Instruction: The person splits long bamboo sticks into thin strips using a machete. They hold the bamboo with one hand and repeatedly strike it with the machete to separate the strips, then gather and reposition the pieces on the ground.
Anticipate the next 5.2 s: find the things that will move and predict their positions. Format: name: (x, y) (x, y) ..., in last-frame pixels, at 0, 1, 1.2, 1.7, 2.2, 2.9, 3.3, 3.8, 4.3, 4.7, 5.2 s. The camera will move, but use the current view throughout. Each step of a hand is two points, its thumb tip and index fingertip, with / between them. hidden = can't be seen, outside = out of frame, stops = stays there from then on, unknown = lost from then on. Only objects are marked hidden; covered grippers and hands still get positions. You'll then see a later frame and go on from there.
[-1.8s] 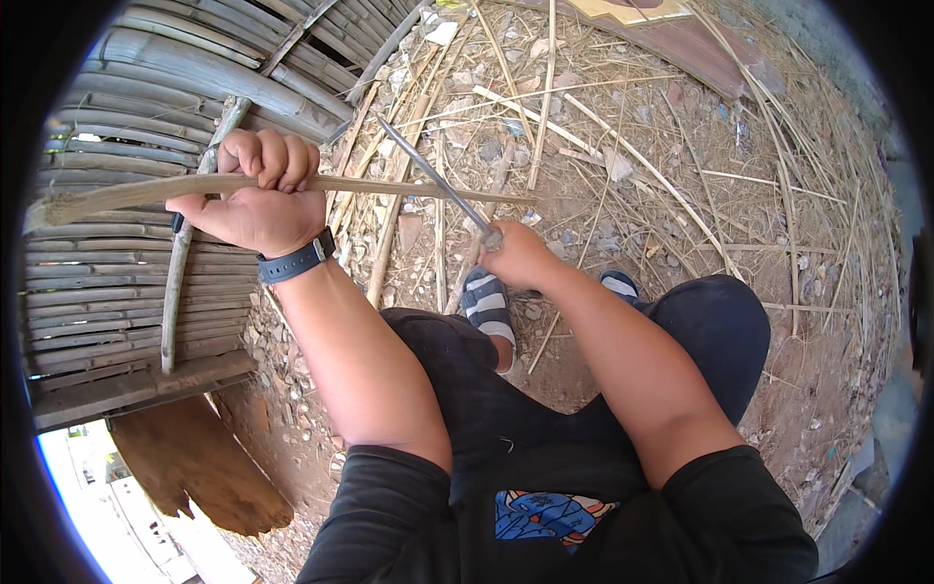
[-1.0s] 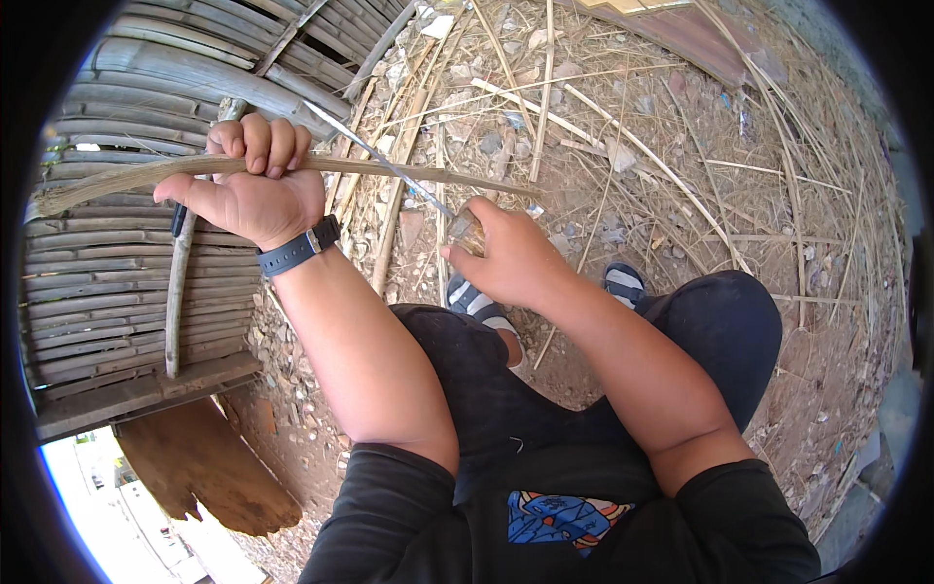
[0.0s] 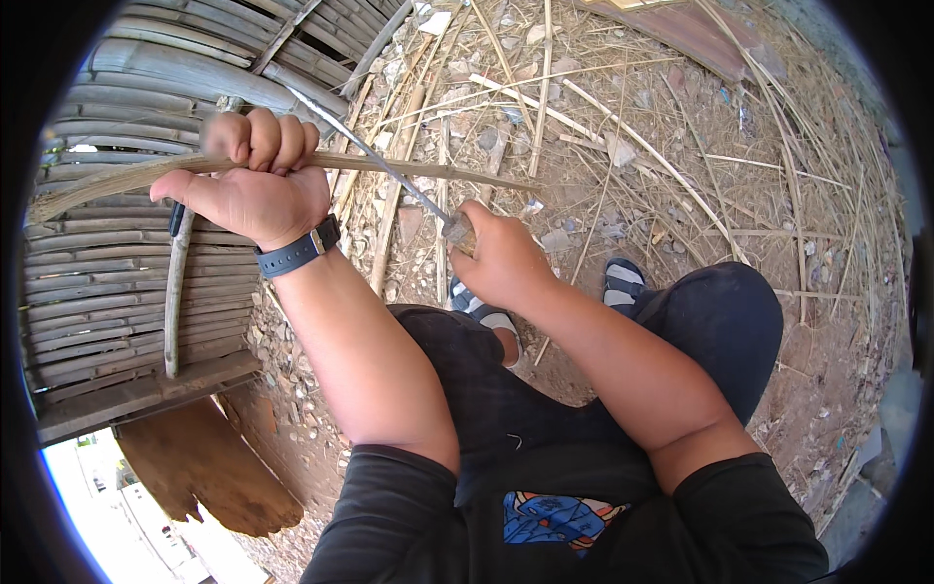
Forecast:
long bamboo strip: (324, 159) (323, 167) (323, 171) (321, 171) (322, 171) (299, 185) (314, 164) (322, 163) (320, 169) (314, 172) (322, 168)
machete: (387, 166) (381, 172) (449, 170) (463, 176) (489, 188) (404, 188) (470, 174) (497, 184) (512, 211) (401, 181) (406, 165)
left hand: (144, 213)/(242, 156) (142, 223)/(237, 164) (142, 228)/(239, 168) (140, 230)/(235, 169) (140, 225)/(236, 167) (144, 240)/(220, 187) (140, 220)/(231, 164) (136, 219)/(235, 161) (141, 218)/(226, 164) (135, 227)/(224, 170) (132, 222)/(224, 174)
right hand: (468, 254)/(473, 222) (462, 253)/(467, 233) (490, 246)/(496, 229) (492, 248)/(496, 227) (509, 248)/(516, 231) (454, 269)/(456, 244) (495, 250)/(501, 234) (508, 250)/(517, 236) (515, 254)/(526, 239) (453, 263)/(456, 237) (451, 253)/(456, 231)

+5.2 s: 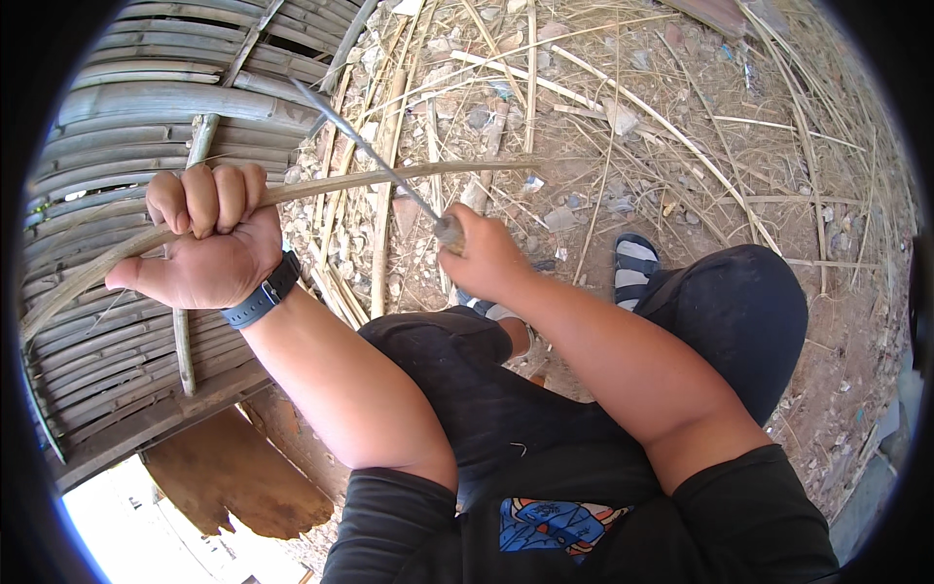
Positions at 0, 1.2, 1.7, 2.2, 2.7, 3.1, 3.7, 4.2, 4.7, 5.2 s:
machete: (382, 164) (360, 181) (414, 163) (461, 164) (484, 168) (394, 181) (491, 176) (463, 164) (421, 163) (410, 167)
left hand: (103, 295)/(176, 227) (106, 295)/(173, 242) (108, 301)/(177, 249) (110, 303)/(177, 248) (111, 298)/(179, 251) (106, 296)/(178, 249) (111, 295)/(179, 254) (114, 273)/(178, 234) (112, 281)/(176, 237) (113, 285)/(175, 224)
right hand: (442, 252)/(445, 226) (441, 254)/(445, 223) (466, 244)/(470, 224) (484, 241)/(491, 219) (498, 237)/(505, 222) (470, 248)/(472, 224) (512, 238)/(521, 222) (491, 236)/(502, 216) (464, 242)/(468, 218) (454, 249)/(461, 231)

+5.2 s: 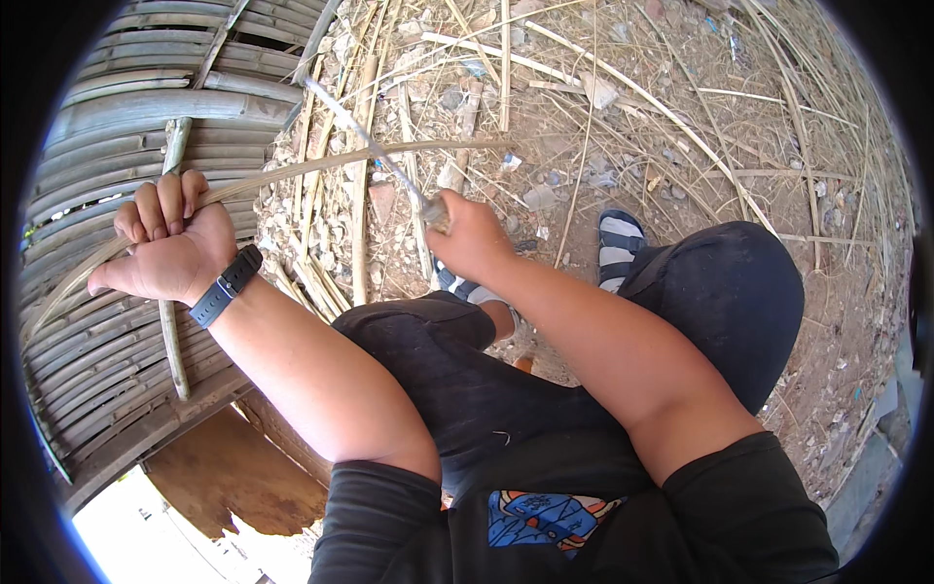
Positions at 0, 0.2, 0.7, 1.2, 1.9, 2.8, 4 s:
machete: (379, 152) (378, 173) (318, 149) (407, 138) (360, 167) (435, 144) (438, 167)
right hand: (429, 233)/(436, 214) (441, 243)/(448, 222) (384, 233)/(391, 206) (440, 212)/(449, 194) (428, 230)/(428, 208) (465, 217)/(474, 201) (483, 227)/(490, 212)

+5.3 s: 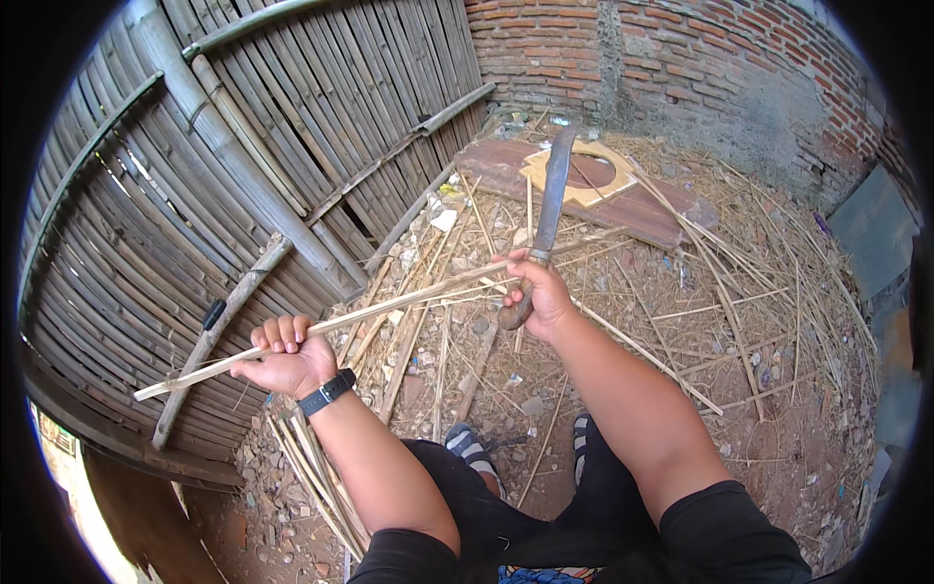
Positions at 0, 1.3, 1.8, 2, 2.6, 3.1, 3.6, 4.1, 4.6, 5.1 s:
long bamboo strip: (382, 307) (482, 292) (468, 290) (461, 305) (457, 313) (419, 325) (406, 383) (404, 388) (399, 404) (414, 371)
machete: (552, 209) (492, 267) (490, 278) (548, 213) (548, 236) (528, 238) (522, 242) (517, 236) (565, 213) (447, 353)
left hand: (224, 374)/(263, 345) (446, 333)/(431, 353) (438, 335)/(425, 354) (443, 335)/(425, 355) (439, 340)/(420, 358) (392, 368)/(371, 391) (383, 432)/(368, 456) (378, 448)/(367, 473) (371, 467)/(358, 493) (393, 428)/(375, 450)
right hand: (511, 268)/(517, 256) (565, 297)/(567, 277) (564, 290)/(569, 277) (599, 269)/(608, 257) (597, 280)/(604, 268) (586, 281)/(588, 262) (584, 285)/(581, 270) (548, 304)/(548, 287) (587, 270)/(595, 262) (536, 347)/(528, 327)

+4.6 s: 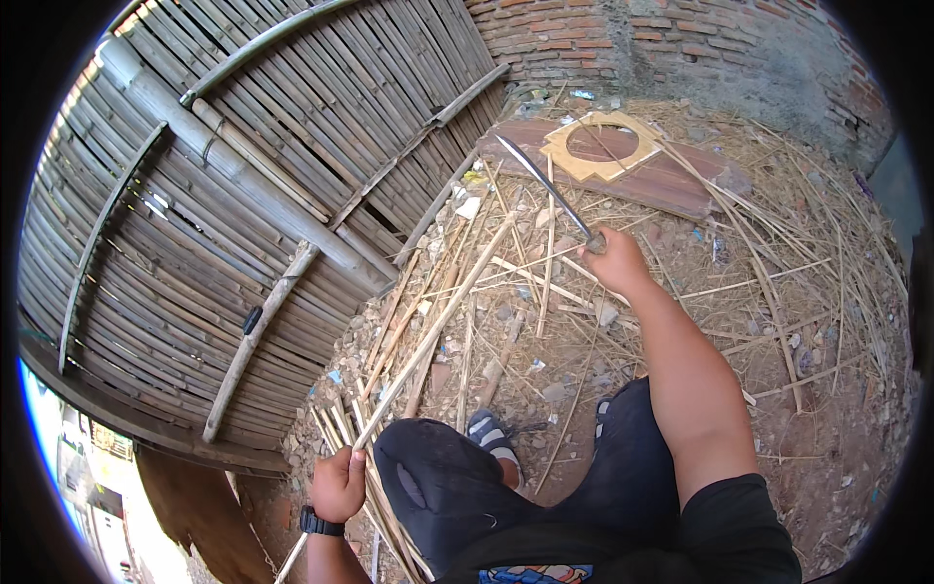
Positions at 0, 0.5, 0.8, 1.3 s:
long bamboo strip: (391, 394) (399, 364) (403, 363) (404, 370)
machete: (555, 193) (431, 346) (450, 294) (456, 292)
left hand: (363, 450)/(354, 473) (378, 417)/(365, 435) (384, 419)/(370, 438) (379, 426)/(366, 441)
right hand: (582, 251)/(593, 241) (521, 337)/(512, 317) (534, 312)/(530, 293) (540, 304)/(535, 285)

